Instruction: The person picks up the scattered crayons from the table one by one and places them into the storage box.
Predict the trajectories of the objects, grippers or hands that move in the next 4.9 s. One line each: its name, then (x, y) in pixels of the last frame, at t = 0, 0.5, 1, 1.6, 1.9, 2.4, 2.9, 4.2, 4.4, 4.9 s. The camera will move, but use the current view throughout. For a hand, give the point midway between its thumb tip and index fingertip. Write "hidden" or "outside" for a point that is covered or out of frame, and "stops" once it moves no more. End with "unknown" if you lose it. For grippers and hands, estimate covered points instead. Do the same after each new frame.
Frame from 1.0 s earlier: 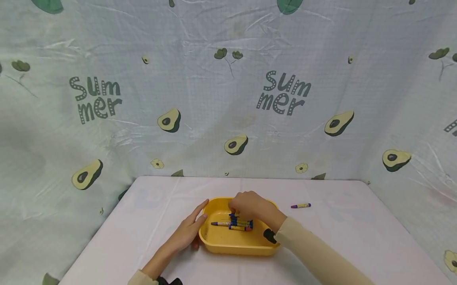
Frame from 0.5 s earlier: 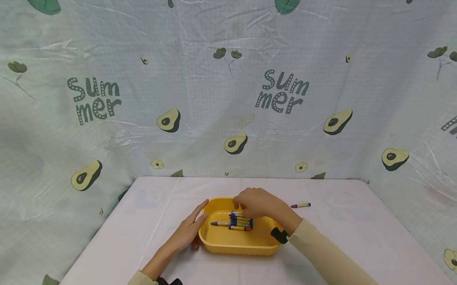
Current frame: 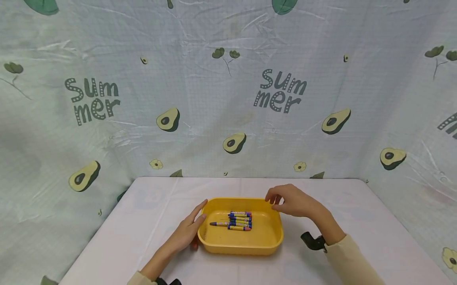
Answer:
purple crayon with yellow wrapper: (299, 203) (299, 203) (299, 205) (300, 209) (300, 209) (298, 206) (293, 201) (267, 205) (256, 204) (240, 210)
right hand: (266, 205) (289, 200) (290, 207) (295, 209) (294, 209) (292, 205) (287, 201) (261, 206) (250, 206) (233, 211)

